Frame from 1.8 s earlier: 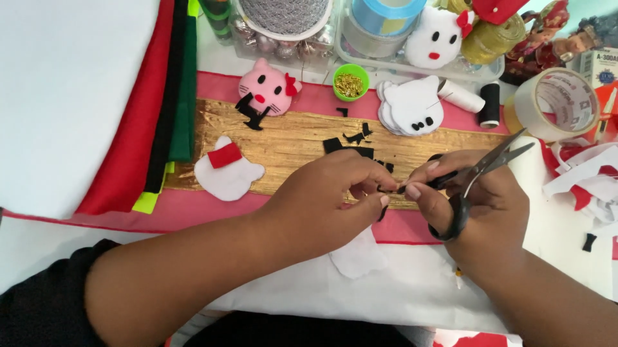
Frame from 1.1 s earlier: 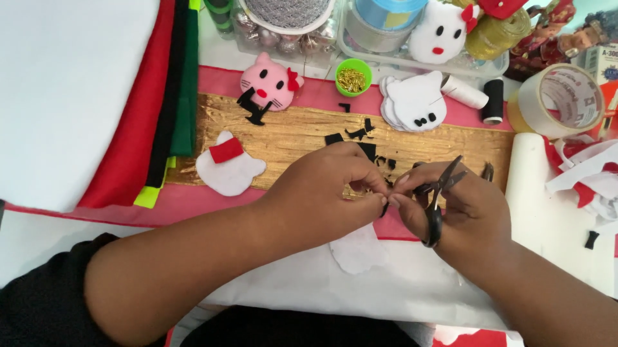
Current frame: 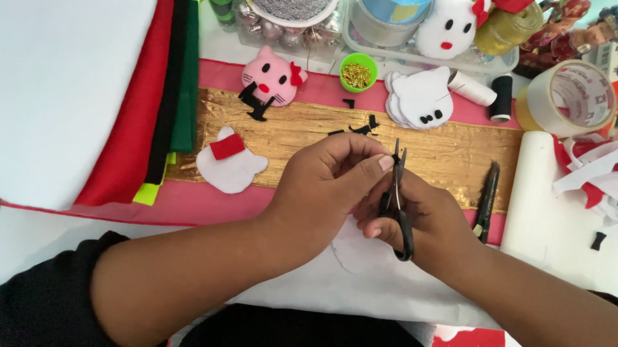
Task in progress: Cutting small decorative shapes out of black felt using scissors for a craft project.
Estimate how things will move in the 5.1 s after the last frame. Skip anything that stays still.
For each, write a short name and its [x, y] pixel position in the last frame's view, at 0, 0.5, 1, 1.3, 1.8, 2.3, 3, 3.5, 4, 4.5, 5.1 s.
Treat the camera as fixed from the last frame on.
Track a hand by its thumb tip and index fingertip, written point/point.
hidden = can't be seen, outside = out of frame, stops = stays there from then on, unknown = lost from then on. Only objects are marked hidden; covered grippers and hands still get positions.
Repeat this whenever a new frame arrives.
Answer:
black-handled scissors: [397, 189] [396, 189] [396, 188] [396, 186] [396, 191] [395, 189] [396, 190] [395, 188] [401, 183] [410, 185] [396, 195]
left hand: [386, 161]/[384, 168] [385, 162]/[386, 166] [386, 161]/[385, 166] [385, 163]/[386, 167] [382, 155]/[378, 160] [385, 161]/[383, 163] [384, 157]/[384, 163] [386, 159]/[384, 164] [384, 159]/[382, 164] [372, 170]/[378, 173] [377, 165]/[377, 173]
right hand: [360, 225]/[374, 211] [360, 224]/[372, 208] [359, 225]/[374, 206] [359, 221]/[370, 195] [366, 225]/[370, 209] [358, 224]/[372, 215] [361, 224]/[371, 216] [357, 224]/[371, 214] [362, 214]/[379, 208] [376, 209]/[388, 191] [367, 227]/[383, 217]

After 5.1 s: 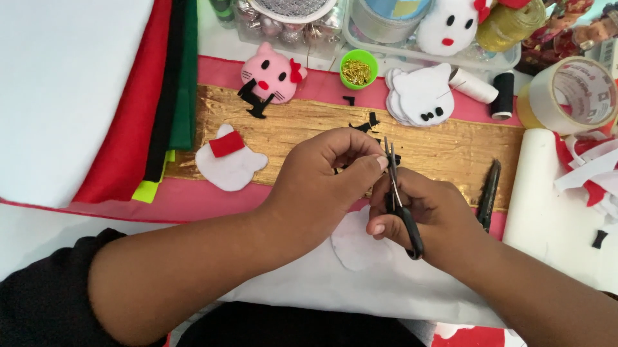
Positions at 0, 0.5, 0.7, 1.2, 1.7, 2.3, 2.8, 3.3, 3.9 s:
black-handled scissors: [396, 193] [396, 191] [422, 175] [419, 189] [468, 135] [469, 104] [479, 103] [486, 107] [440, 148]
tiny black felt oval: [388, 161] [388, 162] [389, 164] [387, 192] [418, 150] [429, 128] [438, 110] stops
larger black felt scrap: hidden hidden hidden [368, 151] [368, 151] [368, 151] [368, 151] [368, 151] [371, 163]
left hand: [376, 162]/[376, 170] [377, 164]/[374, 173] [373, 167]/[377, 169] [375, 196]/[374, 204] [381, 188]/[391, 175] [375, 189]/[390, 186] [375, 190]/[389, 186] [347, 156]/[364, 144] [341, 145]/[341, 148]
right hand: [366, 225]/[382, 214] [363, 223]/[379, 210] [379, 199]/[393, 189] [395, 201]/[394, 187] [431, 157]/[438, 143] [440, 119]/[451, 103] [442, 121]/[458, 100] [442, 122]/[461, 103] [408, 164]/[416, 148]

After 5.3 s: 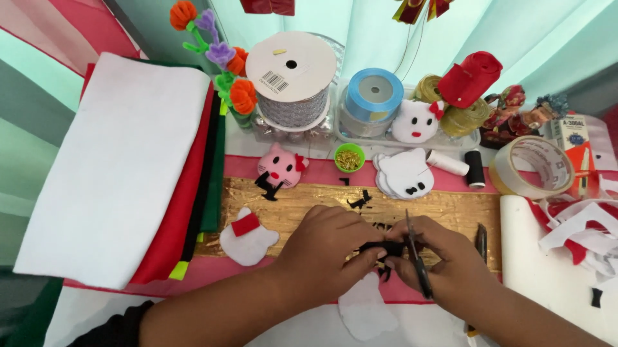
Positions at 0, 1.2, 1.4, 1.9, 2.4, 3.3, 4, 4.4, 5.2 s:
black-handled scissors: [415, 254] [407, 241] [406, 245] [398, 247] [399, 250] [400, 247] [413, 244] [431, 232] [459, 230]
larger black felt scrap: [381, 249] [364, 254] [359, 256] [357, 270] [362, 268] [355, 259] [357, 271] [383, 293] [399, 291]
left hand: [377, 251]/[386, 240] [358, 213]/[355, 212] [356, 214]/[357, 204] [359, 222]/[356, 196] [364, 225]/[359, 196] [360, 220]/[357, 195] [358, 228]/[359, 178] [379, 261]/[388, 213] [388, 272]/[383, 252]
right hand: [391, 261]/[391, 240] [385, 266]/[393, 243] [386, 271]/[394, 240] [377, 275]/[383, 251] [378, 278]/[379, 252] [381, 269]/[386, 246] [386, 263]/[388, 238] [401, 252]/[410, 223] [417, 243]/[430, 226]

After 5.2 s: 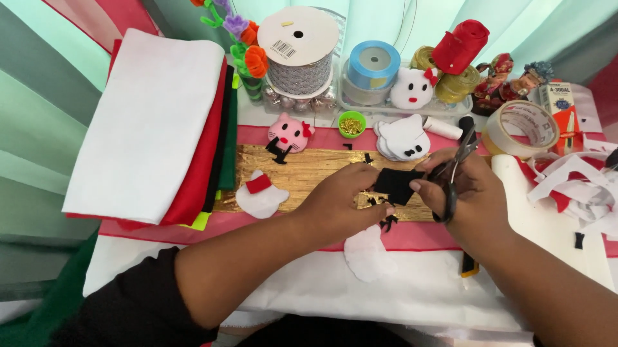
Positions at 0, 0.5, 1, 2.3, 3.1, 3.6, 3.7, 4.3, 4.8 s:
black-handled scissors: [452, 169] [471, 165] [460, 168] [448, 169] [502, 165] [427, 191] [415, 198] [393, 199] [400, 204]
larger black felt scrap: [397, 185] [411, 175] [402, 180] [382, 179] [376, 178] [352, 153] [351, 150] [366, 154] [374, 161]
left hand: [390, 209]/[385, 195] [389, 209]/[393, 206] [383, 194]/[372, 202] [371, 180]/[376, 176] [365, 181]/[386, 167] [361, 158]/[372, 144] [357, 157]/[371, 140] [367, 171]/[374, 139] [373, 178]/[383, 146]
right hand: [415, 184]/[427, 168] [428, 172]/[444, 160] [416, 185]/[433, 168] [413, 186]/[423, 174] [457, 168]/[463, 151] [395, 210]/[406, 179] [387, 219]/[396, 191] [370, 221]/[382, 212] [376, 224]/[387, 211]

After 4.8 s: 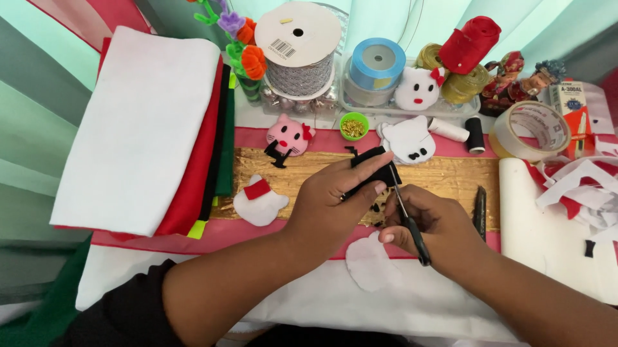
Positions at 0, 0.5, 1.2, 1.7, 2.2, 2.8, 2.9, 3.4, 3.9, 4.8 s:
black-handled scissors: [405, 212] [406, 210] [405, 210] [407, 208] [402, 216] [392, 227] [391, 228] [388, 237] [401, 215] [402, 216]
larger black felt scrap: [378, 169] [378, 169] [377, 172] [380, 169] [383, 168] [382, 182] [381, 184] [381, 203] [404, 171] [371, 167]
left hand: [377, 186]/[388, 153] [378, 187]/[387, 154] [379, 190]/[388, 151] [377, 187]/[385, 148] [365, 172]/[374, 139] [368, 176]/[381, 140] [368, 178]/[383, 140] [374, 195]/[398, 166] [374, 173]/[372, 175] [377, 185]/[375, 189]
right hand: [379, 234]/[390, 219] [381, 229]/[395, 222] [381, 233]/[392, 219] [382, 229]/[395, 220] [379, 240]/[389, 224] [374, 255]/[384, 237] [373, 259]/[384, 239] [371, 270]/[383, 250] [380, 236]/[387, 221] [380, 239]/[388, 224]

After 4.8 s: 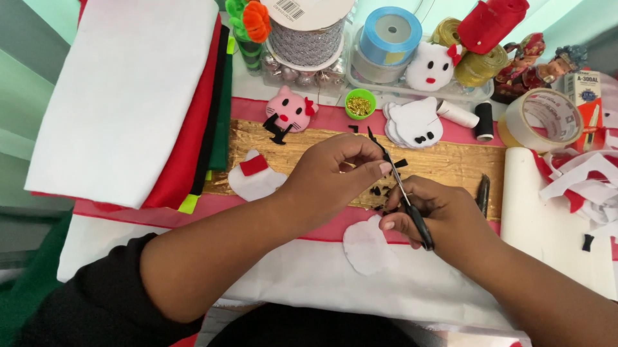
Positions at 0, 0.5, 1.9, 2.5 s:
black-handled scissors: [406, 200] [457, 174] [402, 204] [401, 201]
larger black felt scrap: [380, 147] hidden [351, 179] [351, 179]
tiny black felt snippet: hidden [400, 195] [395, 170] [394, 167]
left hand: [384, 166]/[382, 169] [397, 200]/[391, 206] [386, 174]/[384, 184] [384, 172]/[381, 179]
right hand: [381, 222]/[390, 207] [410, 195]/[422, 184] [375, 226]/[385, 220] [376, 224]/[388, 220]

